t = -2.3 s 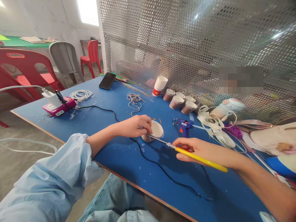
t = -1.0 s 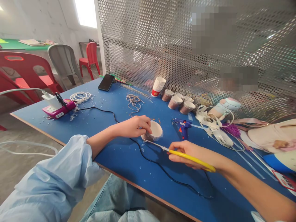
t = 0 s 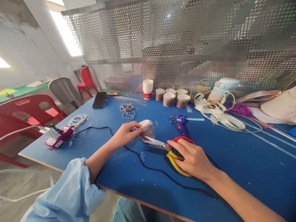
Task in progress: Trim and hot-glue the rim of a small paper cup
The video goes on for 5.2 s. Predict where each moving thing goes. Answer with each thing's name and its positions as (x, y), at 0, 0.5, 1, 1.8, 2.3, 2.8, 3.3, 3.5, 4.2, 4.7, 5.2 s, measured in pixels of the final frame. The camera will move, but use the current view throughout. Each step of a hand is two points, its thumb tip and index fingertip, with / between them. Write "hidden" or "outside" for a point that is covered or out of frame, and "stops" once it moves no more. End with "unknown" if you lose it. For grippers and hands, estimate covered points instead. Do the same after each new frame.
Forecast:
twine-wrapped paper cup: (147, 130) (157, 129) (155, 125) (154, 125) (154, 125) (150, 124) (149, 131) (149, 131) (146, 126) (148, 126) (150, 130)
yellow and red scissors: (169, 150) (171, 145) (170, 144) (169, 145) (170, 147) (172, 143) (169, 147) (169, 147) (171, 147) (171, 150) (170, 151)
left hand: (143, 130)/(143, 131) (151, 132)/(147, 133) (150, 132)/(145, 132) (151, 132)/(146, 133) (149, 133)/(146, 134) (144, 131)/(147, 127) (145, 131)/(147, 126) (141, 131)/(147, 126) (141, 126)/(141, 128) (141, 126)/(140, 131) (143, 129)/(143, 134)
right hand: (174, 151)/(168, 142) (170, 145)/(170, 136) (174, 146)/(169, 136) (169, 146)/(165, 138) (168, 148)/(166, 140) (167, 145)/(169, 136) (165, 149)/(165, 141) (166, 148)/(166, 141) (166, 152)/(166, 143) (166, 156)/(165, 149) (165, 157)/(163, 150)

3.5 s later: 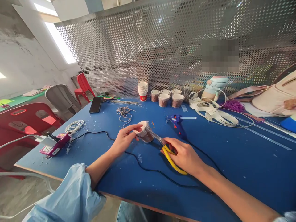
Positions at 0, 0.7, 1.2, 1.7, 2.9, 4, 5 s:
twine-wrapped paper cup: (145, 132) (142, 128) (143, 128) (145, 131) (143, 139) (144, 144) (142, 146)
yellow and red scissors: (166, 147) (167, 147) (167, 150) (166, 151) (167, 153) (174, 154) (172, 149)
left hand: (137, 133)/(143, 127) (137, 128)/(137, 130) (136, 128)/(136, 133) (139, 131)/(139, 136) (140, 135)/(142, 133) (139, 143)/(147, 140) (137, 146)/(147, 145)
right hand: (162, 149)/(162, 142) (163, 152)/(163, 144) (162, 156)/(161, 149) (161, 157)/(160, 150) (166, 159)/(161, 154) (169, 162)/(170, 158) (167, 157)/(173, 154)

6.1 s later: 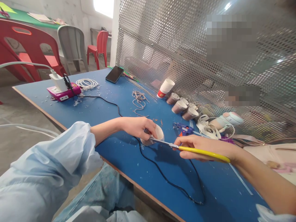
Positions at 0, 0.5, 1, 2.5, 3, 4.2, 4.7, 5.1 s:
twine-wrapped paper cup: (153, 136) (153, 133) (152, 134) (152, 134) (152, 126) (153, 128) (152, 126) (151, 123)
yellow and red scissors: (182, 148) (183, 148) (180, 147) (178, 151) (179, 159) (178, 151) (177, 148) (176, 149)
left hand: (149, 138)/(157, 144) (149, 134)/(157, 140) (149, 136)/(156, 142) (148, 136)/(155, 142) (149, 128)/(158, 126) (152, 134)/(147, 133) (149, 128)/(147, 127) (151, 127)/(150, 119)
right hand: (177, 155)/(180, 154) (179, 154)/(180, 153) (175, 153)/(178, 153) (172, 161)/(178, 155) (175, 168)/(172, 156) (175, 152)/(171, 147) (171, 149)/(170, 143) (171, 150)/(169, 144)

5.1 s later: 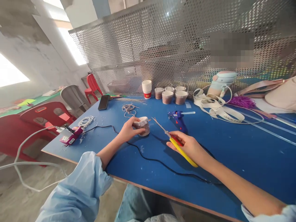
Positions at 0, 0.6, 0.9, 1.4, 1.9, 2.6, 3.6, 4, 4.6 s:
twine-wrapped paper cup: (143, 126) (144, 127) (145, 129) (145, 129) (143, 127) (142, 128) (143, 134) (142, 136) (140, 138)
yellow and red scissors: (172, 139) (171, 139) (171, 140) (170, 141) (171, 142) (171, 142) (172, 147) (168, 146) (166, 144)
left hand: (144, 130)/(140, 124) (144, 133)/(143, 124) (139, 136)/(145, 126) (145, 132)/(141, 135) (140, 129)/(138, 131) (136, 131)/(137, 131) (136, 128)/(139, 133) (136, 131)/(138, 134) (137, 133)/(141, 135)
right hand: (166, 142)/(167, 137) (166, 143)/(166, 138) (166, 143)/(166, 138) (165, 145)/(165, 139) (166, 147)/(165, 141) (166, 146)/(166, 141) (171, 149)/(166, 152) (169, 148)/(164, 151) (164, 147)/(163, 149)

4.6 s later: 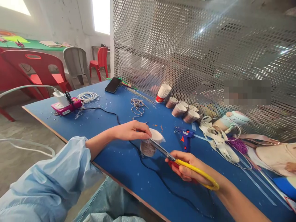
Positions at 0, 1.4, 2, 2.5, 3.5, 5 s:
twine-wrapped paper cup: (150, 143) (147, 145) (147, 145) (147, 146) (147, 144) (148, 129)
yellow and red scissors: (177, 162) (177, 162) (179, 160) (181, 158) (177, 155) (173, 146)
left hand: (149, 137)/(150, 140) (151, 145)/(151, 147) (149, 145)/(150, 149) (149, 146)/(150, 152) (149, 147)/(151, 154) (146, 129)/(147, 131)
right hand: (179, 167)/(167, 163) (176, 169)/(172, 166) (176, 169)/(175, 164) (179, 171)/(179, 162) (175, 168)/(178, 163) (175, 150)/(174, 147)

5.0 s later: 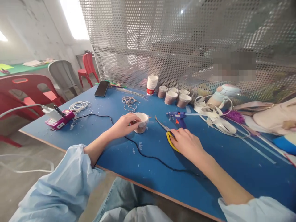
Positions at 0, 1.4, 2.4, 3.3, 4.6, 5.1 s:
twine-wrapped paper cup: (141, 123) (161, 128) (155, 123) (163, 108) (170, 105) (174, 104)
yellow and red scissors: (169, 133) (183, 140) stops
black glue gun cord: (141, 153) (141, 153) (149, 129) (159, 105) (163, 108) (167, 103)
left hand: (138, 123)/(140, 125) (143, 131)/(149, 130) (134, 116)/(134, 116) (174, 169)/(175, 151) (127, 116)/(128, 117) (143, 96)/(143, 93)
right hand: (173, 136)/(171, 134) (167, 135)/(161, 134) (152, 139)/(150, 133) (163, 111)/(160, 112) (172, 111)/(168, 110) (174, 110)/(171, 110)

